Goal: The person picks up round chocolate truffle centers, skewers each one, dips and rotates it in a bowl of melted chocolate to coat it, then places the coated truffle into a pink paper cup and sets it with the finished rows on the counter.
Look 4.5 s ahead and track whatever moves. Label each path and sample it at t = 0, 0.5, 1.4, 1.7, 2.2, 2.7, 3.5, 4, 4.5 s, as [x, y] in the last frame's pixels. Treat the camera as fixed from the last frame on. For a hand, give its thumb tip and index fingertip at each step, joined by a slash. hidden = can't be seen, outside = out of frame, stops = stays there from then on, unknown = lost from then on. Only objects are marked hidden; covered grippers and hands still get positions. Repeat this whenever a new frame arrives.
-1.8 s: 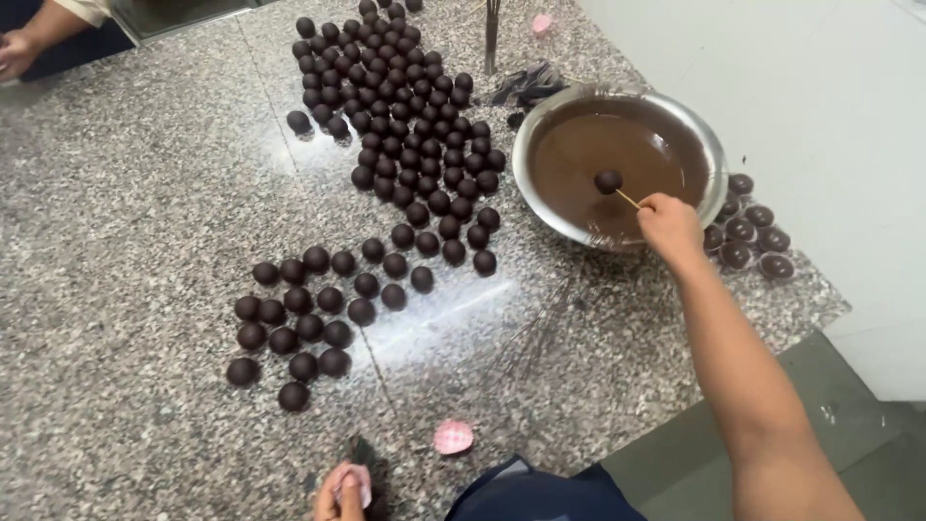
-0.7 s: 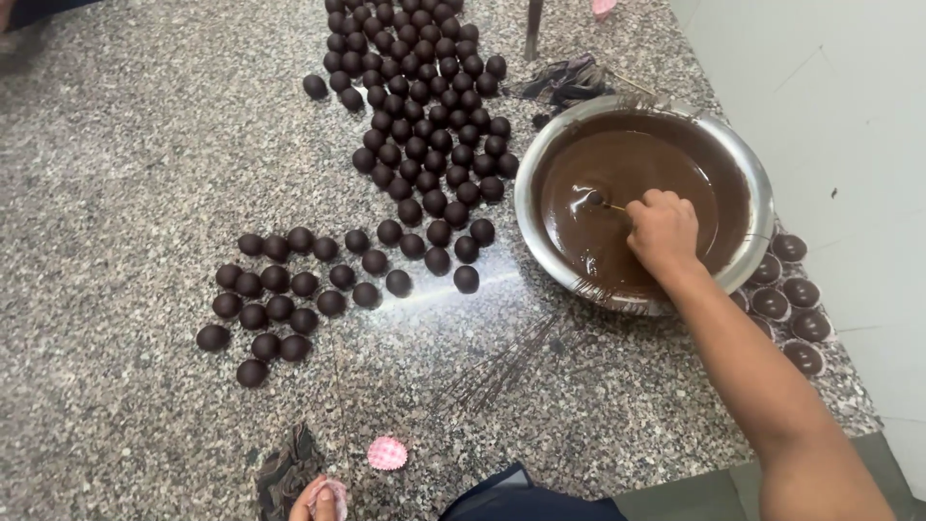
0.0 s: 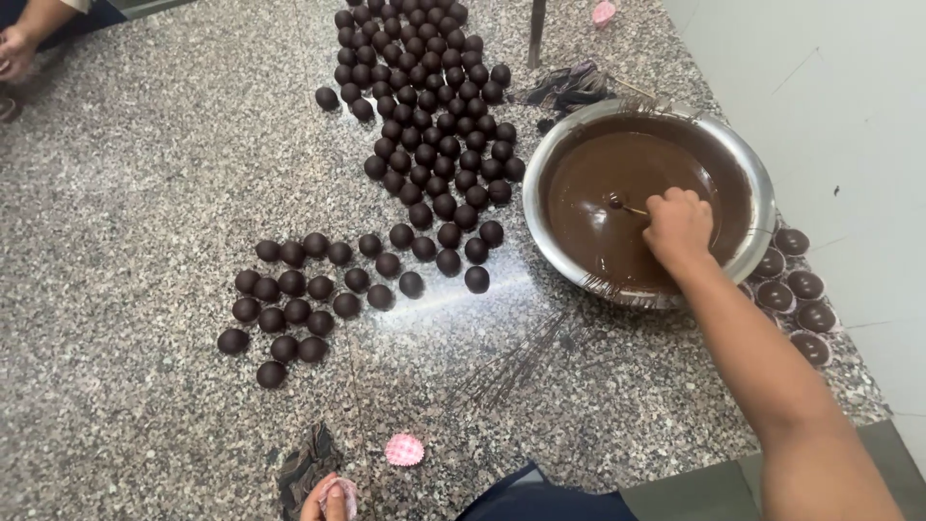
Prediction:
wooden skewer: [635, 211] [641, 220] [656, 232] [655, 222] [684, 208] [722, 164] [814, 66] [811, 61] [808, 56]
round chocolate truffle: [613, 201] [617, 210] [642, 224] [624, 212] [653, 175] [692, 122] [776, 1] outside outside
pink paper cup: [340, 496] [338, 485] [341, 485] [343, 480] [347, 466] stops
left hand: [335, 482]/[332, 472] [332, 473]/[329, 460] [337, 468]/[334, 455] [338, 465]/[334, 453] [342, 453]/[340, 440] [342, 456]/[339, 443] stops
right hand: [655, 225]/[653, 214] [660, 231]/[658, 223] [671, 241]/[672, 239] [677, 236]/[669, 234] [697, 225]/[691, 227] [737, 191]/[730, 189] [833, 104]/[821, 104] outside [825, 88]/[815, 96]

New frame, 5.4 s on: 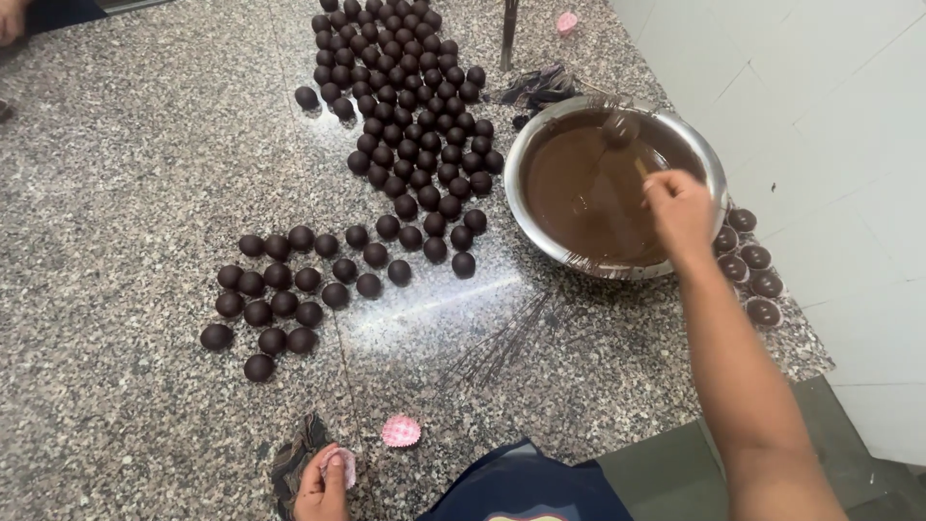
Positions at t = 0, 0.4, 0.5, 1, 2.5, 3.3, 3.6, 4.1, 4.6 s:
wooden skewer: [641, 168] [625, 189] [611, 202] [611, 214] [585, 257] [590, 253] [589, 254] [500, 344] [478, 376]
round chocolate truffle: [619, 130] [605, 158] [591, 177] [590, 187] [565, 229] [570, 223] [568, 227] [471, 320] [446, 352]
pink paper cup: [340, 466] [332, 471] [336, 467] [336, 458] [361, 436] [393, 416] [419, 390] [454, 341] [448, 359]
left hand: [334, 459]/[332, 447] [325, 461]/[323, 447] [330, 459]/[328, 446] [330, 451]/[329, 438] [361, 427]/[364, 415] [389, 407]/[394, 393] [415, 386]/[419, 368] [415, 327]/[457, 320] [401, 339]/[449, 326]
right hand: [649, 187]/[641, 191] [633, 203]/[630, 205] [627, 210]/[623, 212] [621, 226]/[619, 226] [596, 270]/[590, 273] [600, 268]/[592, 268] [599, 269]/[592, 269] [523, 359]/[515, 360] [497, 386]/[491, 391]

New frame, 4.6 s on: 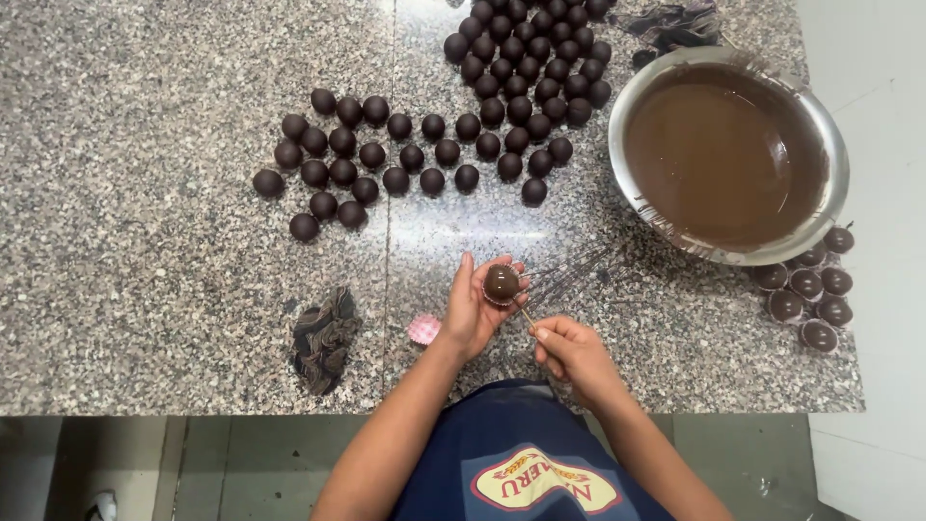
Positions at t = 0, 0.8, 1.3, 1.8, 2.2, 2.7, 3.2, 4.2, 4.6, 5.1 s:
wooden skewer: [525, 316] [525, 321] [497, 319] [360, 321] [197, 293] [20, 263] outside outside [24, 237] [197, 260]
round chocolate truffle: [501, 282] [498, 287] [462, 289] [318, 304] [159, 284] outside outside outside outside outside
pink paper cup: [501, 289] [498, 291] [464, 293] [325, 306] [171, 286] outside outside outside outside outside
left hand: [461, 255]/[510, 258] [454, 260]/[505, 266] [420, 271]/[466, 268] [280, 294]/[324, 280] [131, 282]/[174, 264] outside/[3, 257] outside outside outside outside/[6, 251]
right hand: [542, 331]/[533, 334] [542, 333]/[532, 335] [509, 329]/[504, 335] [373, 330]/[375, 320] [211, 302]/[216, 293] [34, 266]/[39, 260] outside outside [35, 245]/[49, 237] [200, 283]/[208, 283]

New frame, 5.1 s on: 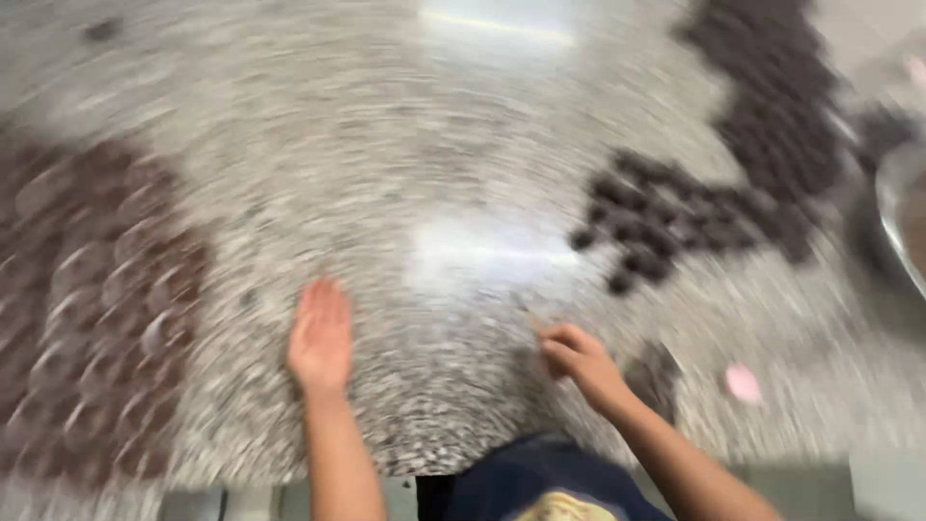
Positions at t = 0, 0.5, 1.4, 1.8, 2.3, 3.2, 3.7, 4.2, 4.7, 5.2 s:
wooden skewer: [532, 317] [645, 327] [638, 315] [631, 310] [790, 358] outside outside outside outside outside
round chocolate truffle: [637, 286] [637, 286] [640, 281] [641, 281] [814, 322] outside outside outside outside outside
pink paper cup: [742, 382] [742, 382] [742, 382] [742, 382] [742, 382] [720, 388] [732, 385] [738, 384] stops
left hand: [307, 316]/[309, 284] [498, 303]/[498, 287] [605, 301]/[608, 264] [603, 303]/[611, 266] [613, 311]/[615, 285] [712, 382]/[701, 380] [720, 384]/[712, 369] [731, 386]/[715, 373] [737, 389]/[720, 375] [738, 389]/[721, 374]
right hand: [550, 345]/[542, 341] [659, 357]/[650, 349] [655, 337]/[645, 328] [642, 326]/[634, 318] [802, 386]/[790, 377] outside outside outside outside outside

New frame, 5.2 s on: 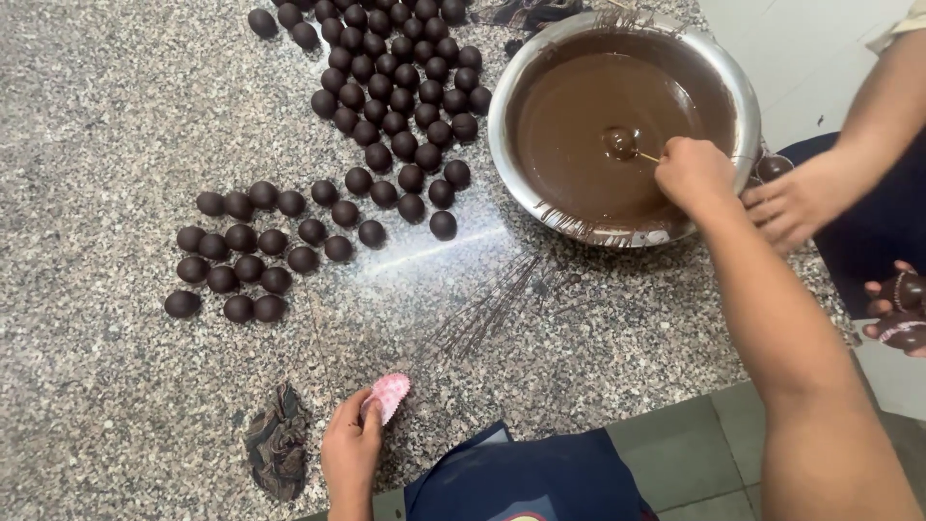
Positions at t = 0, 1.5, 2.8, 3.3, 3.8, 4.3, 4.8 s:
wooden skewer: [648, 156] [656, 150] [667, 127] [686, 118] [660, 145] [638, 170] [635, 174]
round chocolate truffle: [619, 143] [622, 125] [631, 97] [649, 82] [624, 113] [606, 150] [602, 152]
left hand: [375, 403]/[366, 390] [374, 411]/[368, 414] [370, 403]/[375, 390] stops
right hand: [668, 160]/[665, 161] [667, 164]/[674, 163] [686, 147]/[690, 151] [702, 151]/[702, 150] [672, 169]/[675, 171] [654, 184]/[660, 184] [650, 188]/[654, 189]

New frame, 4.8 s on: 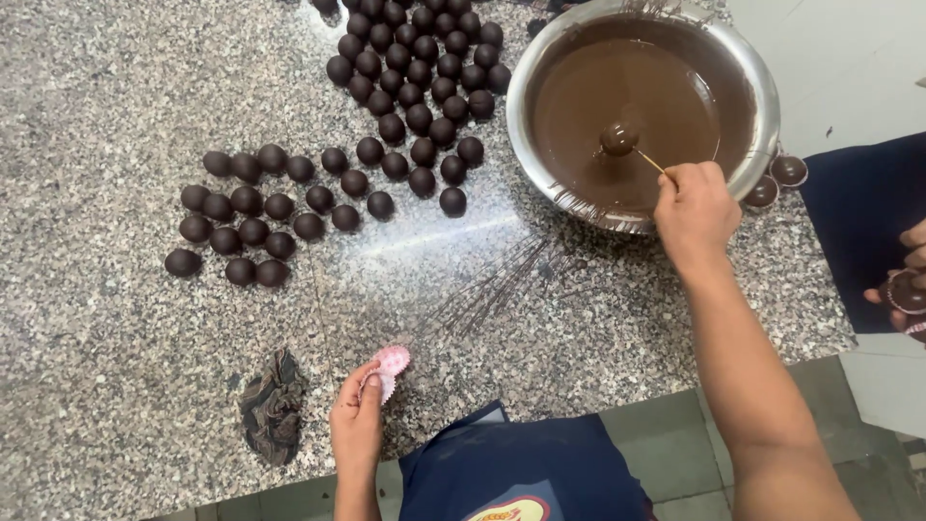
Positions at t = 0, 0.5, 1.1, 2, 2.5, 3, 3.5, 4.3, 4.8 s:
wooden skewer: [651, 162] [650, 163] [649, 169] [640, 177] [638, 182] [635, 193] [570, 254] [456, 330] [423, 348]
round chocolate truffle: [619, 137] [619, 140] [616, 146] [608, 154] [605, 160] [597, 167] [528, 234] [416, 327] [384, 348]
pink paper cup: [380, 381] [382, 383] [380, 383] [398, 369] [405, 369] [420, 356] [443, 320] [422, 328] [391, 346]
left hand: [373, 379]/[377, 365] [375, 383]/[379, 368] [374, 380]/[381, 362] [392, 370]/[399, 345] [394, 367]/[406, 343] [391, 341]/[423, 332] [400, 306]/[443, 297] [370, 317]/[416, 299] [337, 344]/[380, 320]
right hand: [665, 176]/[669, 178] [665, 180]/[670, 180] [663, 185]/[667, 185] [655, 194]/[661, 193] [653, 199]/[659, 196] [647, 208]/[654, 205] [584, 266]/[589, 263] [473, 334]/[472, 327] [439, 352]/[438, 345]

